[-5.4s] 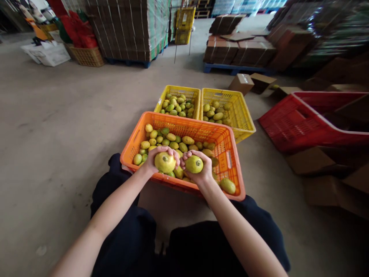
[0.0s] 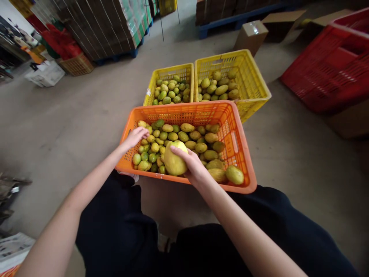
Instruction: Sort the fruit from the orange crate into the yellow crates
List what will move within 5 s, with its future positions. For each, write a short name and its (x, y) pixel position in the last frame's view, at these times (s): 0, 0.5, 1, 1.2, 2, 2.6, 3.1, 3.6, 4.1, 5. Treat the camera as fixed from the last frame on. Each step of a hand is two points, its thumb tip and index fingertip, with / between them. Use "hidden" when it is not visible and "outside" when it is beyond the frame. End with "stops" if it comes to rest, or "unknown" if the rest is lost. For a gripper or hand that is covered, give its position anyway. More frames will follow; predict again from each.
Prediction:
large yellow lemon: (176, 158) (205, 160) (197, 158) (189, 151) (190, 149) (189, 149) (189, 148) (184, 150) (190, 151) (188, 152)
small green lemon: hidden hidden (146, 137) (142, 120) (152, 147) (151, 150) (154, 146) (151, 146) (148, 151) (151, 149)
right hand: (171, 145)/(171, 146) (207, 136)/(198, 140) (193, 139)/(191, 143) (179, 142)/(185, 139) (161, 159)/(179, 134) (162, 158)/(177, 136) (162, 157)/(178, 135) (175, 138)/(175, 141) (186, 140)/(181, 145) (185, 140)/(179, 144)

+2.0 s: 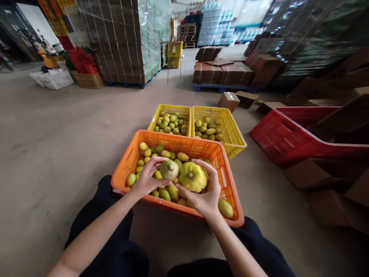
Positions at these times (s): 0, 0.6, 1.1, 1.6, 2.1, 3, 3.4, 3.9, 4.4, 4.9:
large yellow lemon: (193, 177) (192, 177) (192, 176) (185, 177) stops
small green lemon: (169, 169) (169, 172) (169, 169) (159, 168) (154, 172) (156, 171) (159, 169) (153, 172) stops
left hand: (172, 183)/(167, 161) (173, 185)/(173, 165) (170, 178)/(170, 160) (157, 160)/(162, 161) (154, 162)/(156, 161) (152, 164)/(158, 162) (156, 161)/(162, 161) (153, 163)/(157, 163) (153, 162)/(155, 164) (156, 163)/(157, 165)
right hand: (177, 181)/(196, 163) (177, 181)/(193, 164) (177, 179)/(194, 163) (186, 165)/(183, 167) (190, 168)/(186, 172) stops

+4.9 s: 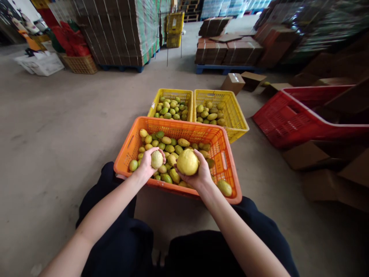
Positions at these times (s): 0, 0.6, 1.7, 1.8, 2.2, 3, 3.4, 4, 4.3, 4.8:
large yellow lemon: (188, 162) (187, 162) (184, 163) (183, 163) (187, 161) (186, 165) (185, 161) (172, 154) (171, 152) (161, 150)
small green lemon: (156, 159) (157, 160) (160, 154) (160, 154) (160, 153) (160, 153) (157, 158) (163, 167) (167, 171) (192, 150)
left hand: (158, 149)/(159, 150) (160, 148)/(160, 151) (158, 146)/(164, 146) (158, 146)/(164, 146) (159, 144)/(166, 145) (158, 145)/(165, 145) (156, 149)/(166, 145) (163, 155)/(165, 157) (163, 149)/(171, 151) (154, 145)/(164, 140)
right hand: (193, 151)/(187, 154) (193, 151)/(187, 154) (188, 151)/(182, 154) (187, 151)/(181, 153) (193, 150)/(182, 149) (189, 151)/(181, 150) (191, 150)/(184, 149) (160, 174)/(161, 158) (160, 180)/(163, 163) (190, 150)/(189, 148)

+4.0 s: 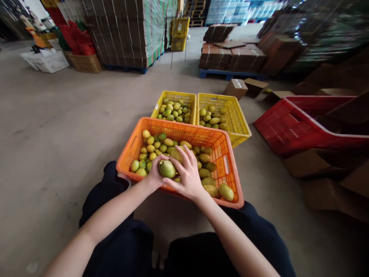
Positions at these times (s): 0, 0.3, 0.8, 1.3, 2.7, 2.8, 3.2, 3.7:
large yellow lemon: (178, 155) (175, 154) (165, 152) (159, 158) (155, 141) (156, 140) (152, 146) (144, 145)
small green lemon: (167, 168) (172, 172) (199, 152) (191, 153) (182, 159) (183, 159) (180, 163) (181, 120)
left hand: (167, 156)/(169, 158) (168, 151)/(175, 152) (158, 146)/(168, 141) (156, 139)/(165, 145) (144, 133)/(156, 130) (145, 133)/(158, 131) (145, 135)/(154, 131) (140, 135)/(147, 132)
right hand: (164, 176)/(165, 159) (166, 181)/(168, 164) (197, 153)/(195, 151) (185, 157)/(196, 150) (175, 167)/(186, 155) (175, 167)/(187, 154) (178, 158)/(177, 160) (182, 110)/(181, 112)

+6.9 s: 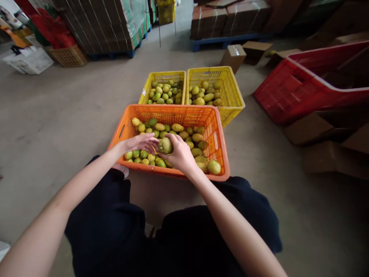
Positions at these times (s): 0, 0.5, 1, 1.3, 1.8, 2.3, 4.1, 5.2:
bumpy green lemon: (165, 145) (219, 125) (208, 131) (183, 140) (171, 138) (177, 131) (182, 145) (170, 119)
ribbed yellow lemon: (202, 166) (185, 154) (169, 143) (159, 136) (154, 134) (150, 127) (146, 136) (146, 123)
right hand: (160, 152)/(163, 137) (203, 128)/(211, 120) (193, 133)/(202, 127) (172, 145)/(179, 141) (159, 138)/(165, 136) (173, 124)/(176, 125) (183, 131)/(180, 134) (175, 102)/(164, 107)

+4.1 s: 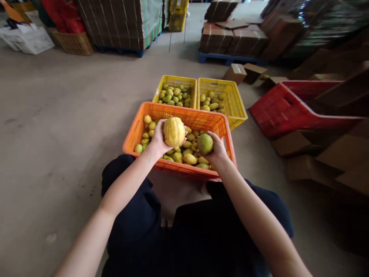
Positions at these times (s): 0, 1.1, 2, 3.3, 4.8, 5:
bumpy green lemon: (205, 144) (210, 118) (211, 122) (203, 119) (199, 115) (199, 114)
ribbed yellow lemon: (174, 132) (182, 118) (182, 123) (177, 114) (179, 113) (180, 115)
left hand: (167, 118)/(181, 119) (177, 103)/(187, 105) (184, 105)/(191, 115) (166, 102)/(179, 102) (168, 102)/(176, 101) (168, 103)/(176, 103)
right hand: (207, 132)/(204, 134) (217, 103)/(205, 107) (216, 110)/(204, 114) (207, 107)/(198, 110) (206, 111)/(201, 107) (207, 111)/(201, 107)

